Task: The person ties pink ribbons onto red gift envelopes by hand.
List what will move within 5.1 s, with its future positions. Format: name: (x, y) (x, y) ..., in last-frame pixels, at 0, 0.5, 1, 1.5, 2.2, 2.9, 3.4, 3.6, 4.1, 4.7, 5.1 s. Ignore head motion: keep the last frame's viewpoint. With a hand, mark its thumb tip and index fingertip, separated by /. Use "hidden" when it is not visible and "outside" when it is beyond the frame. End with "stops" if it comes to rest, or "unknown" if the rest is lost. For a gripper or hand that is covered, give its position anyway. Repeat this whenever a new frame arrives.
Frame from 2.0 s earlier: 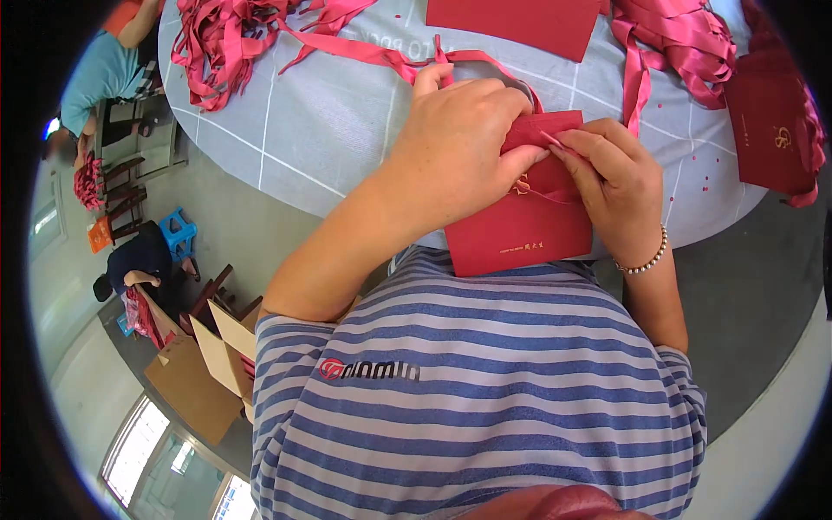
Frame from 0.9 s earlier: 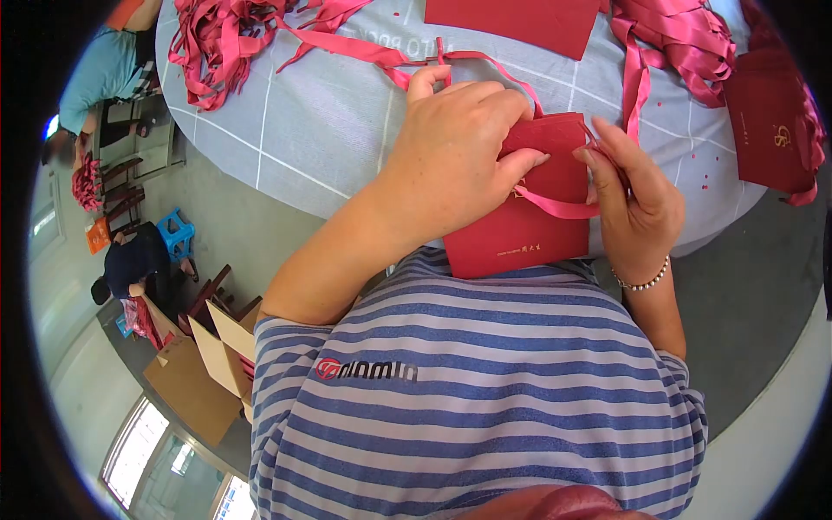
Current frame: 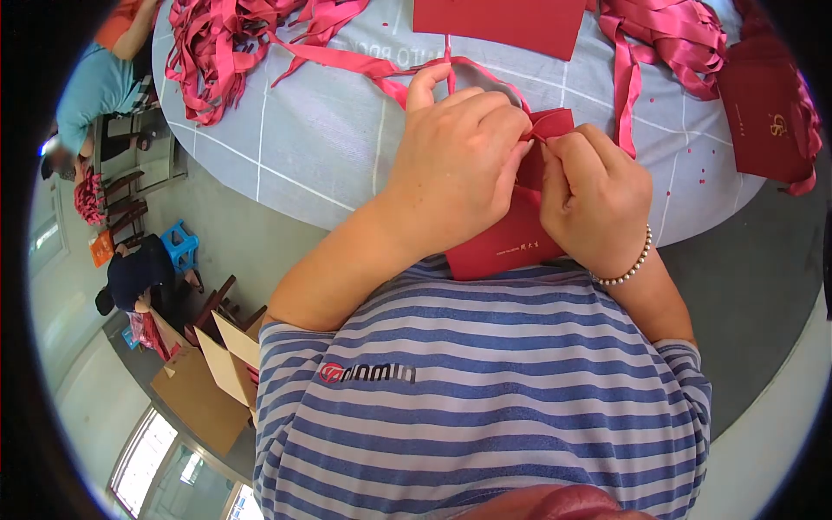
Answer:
red gift bag with gold logo: (517, 201) (515, 206) (514, 206) (522, 207) (542, 213) (632, 138) (769, 124) stops
pink satin ribbon: (530, 194) (529, 136) (529, 223) (548, 241) (552, 94) (702, 112) (807, 139) (803, 134) (801, 131) (801, 131) hidden
red gift bag with gold logo: (497, 18) (497, 18) (497, 18) (497, 18) (497, 18) (497, 18) outside outside (522, 72) (518, 146) (540, 198)
pink satin ribbon: (627, 97) (627, 97) (627, 97) (627, 97) (627, 97) (627, 97) (627, 97) (627, 97) (627, 97) (644, 102) (599, 82)
left hand: (519, 144)/(520, 135) (512, 147)/(515, 142) (506, 161)/(512, 150) (517, 185)/(538, 174) (543, 194)/(551, 181) (583, 124)/(622, 69) (531, 16)/outside (533, 21)/outside (565, 95)/(534, 41) (485, 134)/(470, 76) (515, 181)/(516, 136)
right hand: (555, 151)/(559, 156) (538, 149)/(546, 152) (547, 147)/(556, 135) (550, 145)/(561, 147) (499, 5)/(497, 32) (642, 164)/(676, 180) (780, 170)/(773, 168) (761, 156)/(758, 189) (649, 140)/(660, 138) (641, 63)/(647, 60) (611, 93)/(630, 93)

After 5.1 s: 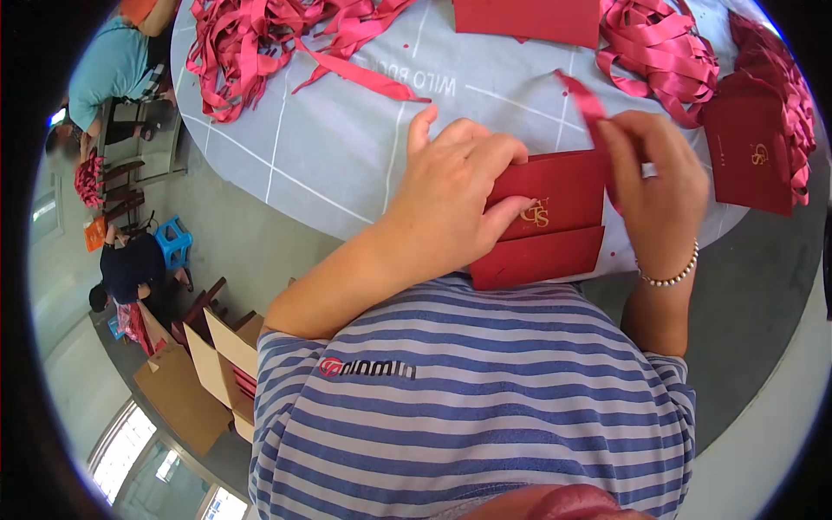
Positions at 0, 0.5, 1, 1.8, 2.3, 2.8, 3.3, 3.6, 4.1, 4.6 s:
red gift bag with gold logo: (536, 218) (534, 224) (538, 221) (525, 219) (526, 219) (524, 220) (529, 225) (534, 229) (543, 232) (511, 196)
pink satin ribbon: (594, 120) (541, 166) (562, 179) (584, 156) (604, 161) (603, 156) (589, 126) (594, 128) (537, 200) (551, 160)
left hand: (514, 202)/(518, 162) (500, 204)/(522, 161) (505, 199)/(522, 154) (493, 198)/(499, 157) (492, 198)/(502, 159) (482, 192)/(509, 163) (501, 198)/(523, 167) (496, 204)/(504, 181) (494, 200)/(499, 183) (483, 129)/(493, 104)
right hand: (604, 127)/(621, 127) (543, 206)/(543, 194) (618, 184)/(620, 166) (523, 205)/(525, 193) (517, 188)/(519, 182) (508, 191)/(511, 178) (535, 197)/(544, 185) (530, 203)/(550, 197) (534, 102)/(545, 112) (600, 125)/(609, 111)

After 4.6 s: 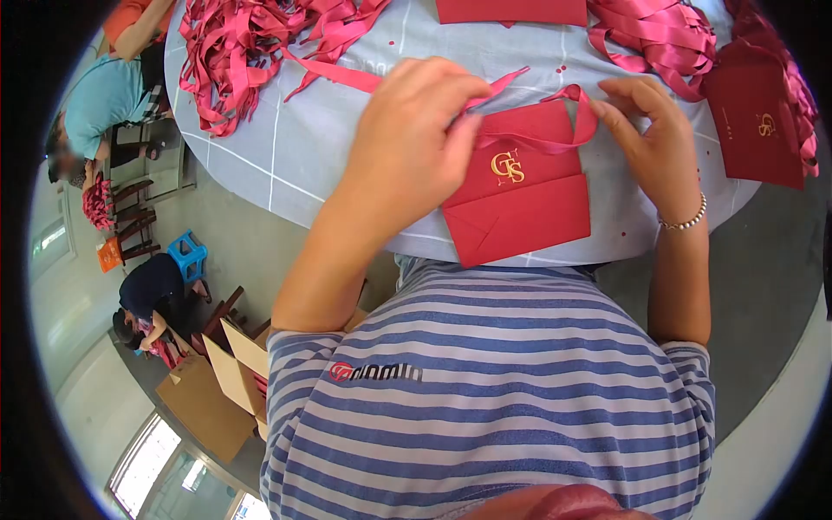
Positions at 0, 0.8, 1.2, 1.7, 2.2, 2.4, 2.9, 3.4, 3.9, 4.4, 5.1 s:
red gift bag with gold logo: (514, 185) (518, 195) (518, 200) (528, 202) (523, 205) (532, 212) (539, 220) (552, 218) (578, 210) (537, 148) (517, 204)
pink satin ribbon: (553, 144) (559, 195) (550, 203) (545, 150) (555, 208) (567, 206) (574, 232) (560, 191) (570, 176) (521, 93) (516, 156)
left hand: (475, 118)/(483, 91) (517, 143)/(509, 122) (521, 148)/(511, 134) (519, 156)/(525, 146) (518, 156)/(524, 146) (529, 170)/(534, 159) (531, 189)/(545, 180) (543, 188)/(550, 178) (544, 186)/(559, 163) (512, 104)/(529, 68) (493, 138)/(515, 127)
right hand: (599, 104)/(608, 89) (572, 158)/(569, 145) (557, 154)/(559, 148) (554, 156)/(558, 150) (558, 162)/(564, 136) (573, 164)/(568, 131) (557, 153)/(576, 156) (527, 86)/(524, 96) (664, 8)/(634, 2) (668, 97)/(669, 81) (545, 178)/(547, 162)

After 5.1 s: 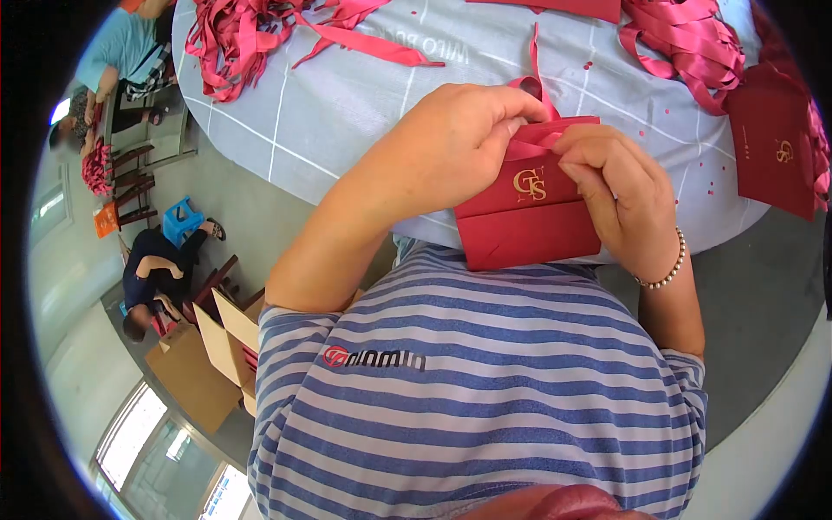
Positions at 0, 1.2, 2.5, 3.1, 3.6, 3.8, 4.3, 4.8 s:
red gift bag with gold logo: (529, 195) (548, 207) (486, 71) (508, 151) (512, 155) (509, 160) (517, 188) (523, 205)
pink satin ribbon: (533, 146) (563, 166) outside (566, 64) (522, 68) (529, 87) (536, 114) (528, 79)
pink satin ribbon: hidden hidden hidden (613, 124) (628, 147) (624, 144) (609, 190) (574, 138)
pink satin ribbon: hidden hidden hidden hidden hidden hidden (604, 79) (598, 43)
left hand: (511, 124)/(534, 116) (565, 178)/(558, 154) (375, 19)/outside (477, 111)/(482, 32) (498, 139)/(506, 69) (515, 153)/(514, 75) (528, 167)/(520, 106) (531, 180)/(521, 135)
right hand: (562, 171)/(566, 155) (584, 111)/(594, 133) (671, 96)/(678, 87) (608, 198)/(606, 187) (672, 126)/(680, 100) (636, 37)/(655, 59) (577, 150)/(590, 139) (572, 155)/(578, 144)

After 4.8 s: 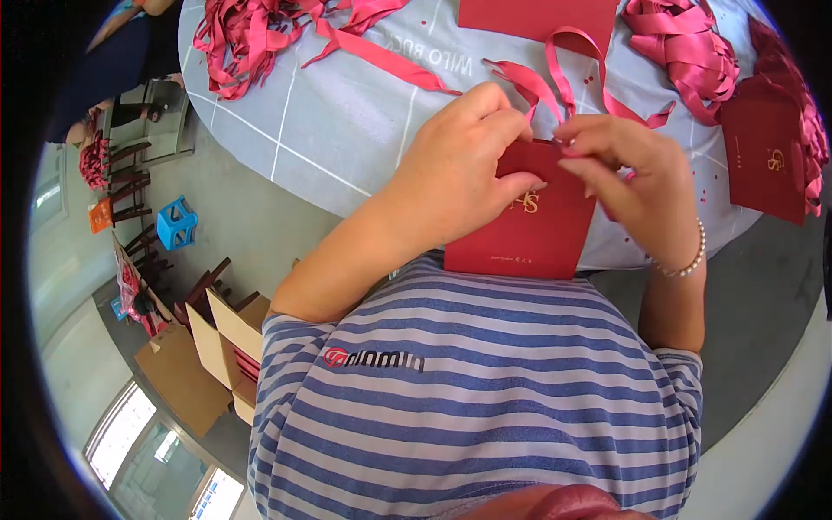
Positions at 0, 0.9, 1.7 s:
pink satin ribbon: (530, 88) (532, 118) (534, 112)
pink satin ribbon: (572, 146) (650, 199) (647, 191)
left hand: (530, 185)/(522, 141) (497, 172)/(495, 154) (499, 166)/(502, 150)
right hand: (570, 160)/(576, 150) (531, 185)/(530, 170) (524, 166)/(524, 161)

